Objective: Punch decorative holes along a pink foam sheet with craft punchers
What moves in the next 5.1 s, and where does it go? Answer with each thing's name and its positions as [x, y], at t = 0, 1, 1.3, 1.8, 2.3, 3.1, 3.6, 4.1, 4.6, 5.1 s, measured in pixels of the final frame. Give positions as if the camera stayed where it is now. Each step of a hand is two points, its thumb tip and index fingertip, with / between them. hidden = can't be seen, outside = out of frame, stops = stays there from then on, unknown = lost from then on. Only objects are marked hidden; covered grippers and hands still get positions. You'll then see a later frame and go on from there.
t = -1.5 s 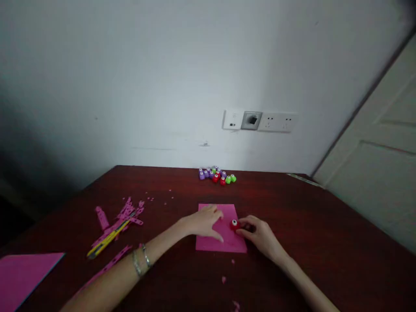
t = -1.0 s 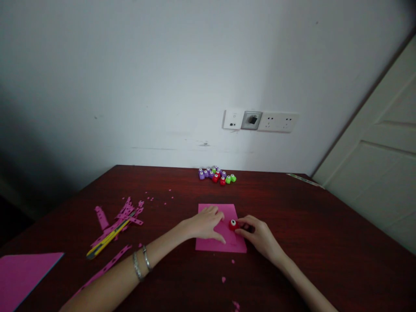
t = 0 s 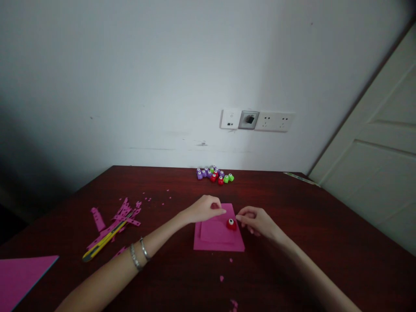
left hand: [228, 212]/[220, 213] [240, 224]/[226, 227] [240, 223]/[225, 226] [229, 224]/[223, 223] [223, 243]/[222, 227] [225, 242]/[225, 224] [223, 222]/[222, 217] [222, 218]/[221, 217] stops
right hand: [236, 217]/[238, 219] [227, 219]/[230, 223] [226, 221]/[227, 223] [228, 221]/[234, 220] [231, 222]/[230, 217] [234, 229]/[231, 223] [236, 228]/[231, 224] [236, 224]/[231, 219] stops

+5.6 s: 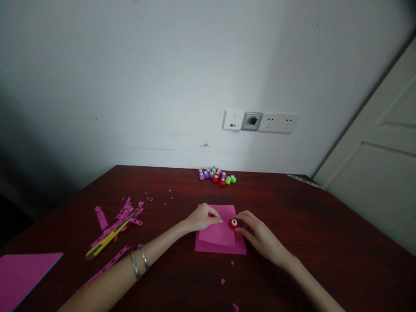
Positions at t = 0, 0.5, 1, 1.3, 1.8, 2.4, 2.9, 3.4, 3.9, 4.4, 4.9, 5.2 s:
red craft puncher: [233, 224] [233, 224] [234, 224] [235, 223] [242, 216] [247, 218] stops
small pink foam sheet: [217, 232] [217, 233] [216, 234] [216, 235] [216, 237] [217, 234] [217, 236] [219, 241] stops
left hand: [222, 221]/[223, 223] [222, 220]/[223, 222] [223, 223]/[223, 224] [222, 222]/[222, 224] [223, 224]/[223, 226] [223, 222]/[223, 225] [223, 225]/[219, 225] [220, 216]/[216, 217] [201, 183]/[198, 178] [202, 180]/[199, 176] [202, 180]/[200, 179] [207, 182]/[205, 179]
right hand: [239, 228]/[232, 222] [240, 229]/[232, 222] [239, 229]/[232, 222] [240, 227]/[233, 219] [245, 221]/[241, 215] [249, 222]/[247, 219] [248, 223]/[248, 219] [254, 212]/[260, 222] [264, 205]/[266, 220] stops

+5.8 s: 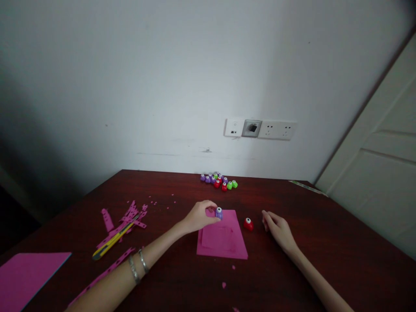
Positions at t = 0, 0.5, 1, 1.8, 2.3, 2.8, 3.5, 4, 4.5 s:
purple craft puncher: [219, 213] [229, 221] [232, 228] [241, 234] [241, 235] [241, 236] [241, 232] stops
left hand: [220, 220]/[219, 211] [229, 229]/[228, 219] [236, 240]/[234, 225] [218, 243]/[214, 224] [218, 243]/[214, 225] [218, 242]/[213, 227] [217, 223]/[218, 223] stops
right hand: [263, 211]/[266, 224] [233, 227]/[230, 231] [233, 225]/[230, 233] [241, 237]/[241, 238] [240, 235]/[241, 240] [240, 235]/[241, 240] [240, 230]/[240, 235] stops

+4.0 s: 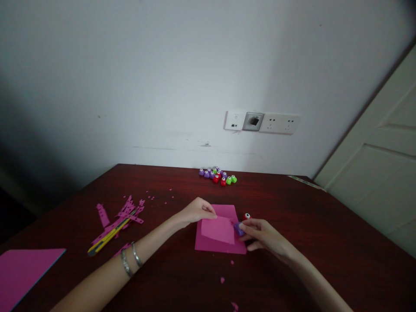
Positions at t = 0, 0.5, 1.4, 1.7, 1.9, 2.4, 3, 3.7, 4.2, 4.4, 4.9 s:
purple craft puncher: [240, 229] [240, 229] [238, 231] [237, 232] [237, 233] [237, 234] [236, 237] stops
left hand: [217, 218]/[217, 218] [216, 217]/[217, 217] [219, 218]/[218, 218] [218, 217]/[218, 217] [219, 219]/[218, 219] [219, 219]/[219, 220] [221, 223]/[219, 223] [223, 237]/[221, 223] [225, 252]/[224, 230] [225, 252]/[224, 230] [227, 245]/[225, 228]
right hand: [239, 225]/[238, 229] [239, 226]/[239, 229] [237, 230]/[234, 230] [237, 232]/[234, 232] [237, 234]/[233, 233] [237, 234]/[235, 233] [236, 237]/[234, 238] [235, 239]/[236, 237] [238, 243]/[236, 237] [238, 242]/[236, 238] [236, 234]/[238, 230]

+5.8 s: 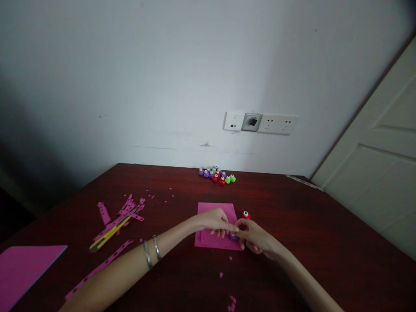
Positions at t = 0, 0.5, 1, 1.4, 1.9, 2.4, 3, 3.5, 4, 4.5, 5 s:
purple craft puncher: [233, 236] [234, 234] [233, 234] [233, 235] [233, 233] [234, 233] [242, 240] [258, 225] [256, 223] stops
left hand: [241, 231]/[228, 236] [243, 236]/[226, 239] [243, 236]/[225, 236] [224, 224]/[219, 218] [219, 241]/[216, 229] [220, 240]/[216, 229] [219, 241]/[216, 229] [220, 241]/[215, 229] [220, 240]/[215, 229] [216, 202]/[213, 199] [202, 177]/[200, 170]
right hand: [230, 229]/[235, 231] [229, 228]/[232, 231] [228, 227]/[235, 230] [229, 228]/[238, 229] [232, 229]/[234, 231] [235, 240]/[235, 237] [246, 245]/[245, 242] [259, 229]/[262, 229] [255, 228]/[260, 227] [254, 218]/[260, 227] [246, 227]/[252, 237]

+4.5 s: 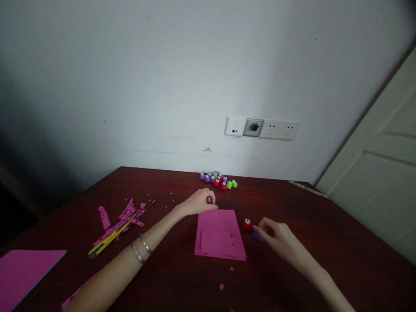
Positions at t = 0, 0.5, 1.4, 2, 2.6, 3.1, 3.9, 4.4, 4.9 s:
purple craft puncher: [202, 177] [202, 177] [200, 172] [217, 213] [229, 238] [230, 244] [243, 239] stops
left hand: [217, 208]/[214, 205] [203, 182]/[201, 174] [203, 176]/[200, 175] [217, 221]/[217, 211] [229, 249]/[233, 236] [233, 256]/[233, 242] [215, 242]/[213, 226] [214, 243]/[211, 232] [215, 233]/[215, 227]
right hand: [256, 226]/[262, 236] [247, 235]/[254, 246] [247, 238]/[251, 248] [242, 238]/[247, 250] [230, 241]/[228, 246] [228, 242]/[232, 256] [242, 243]/[242, 247] [242, 245]/[240, 244] [243, 246]/[240, 243]

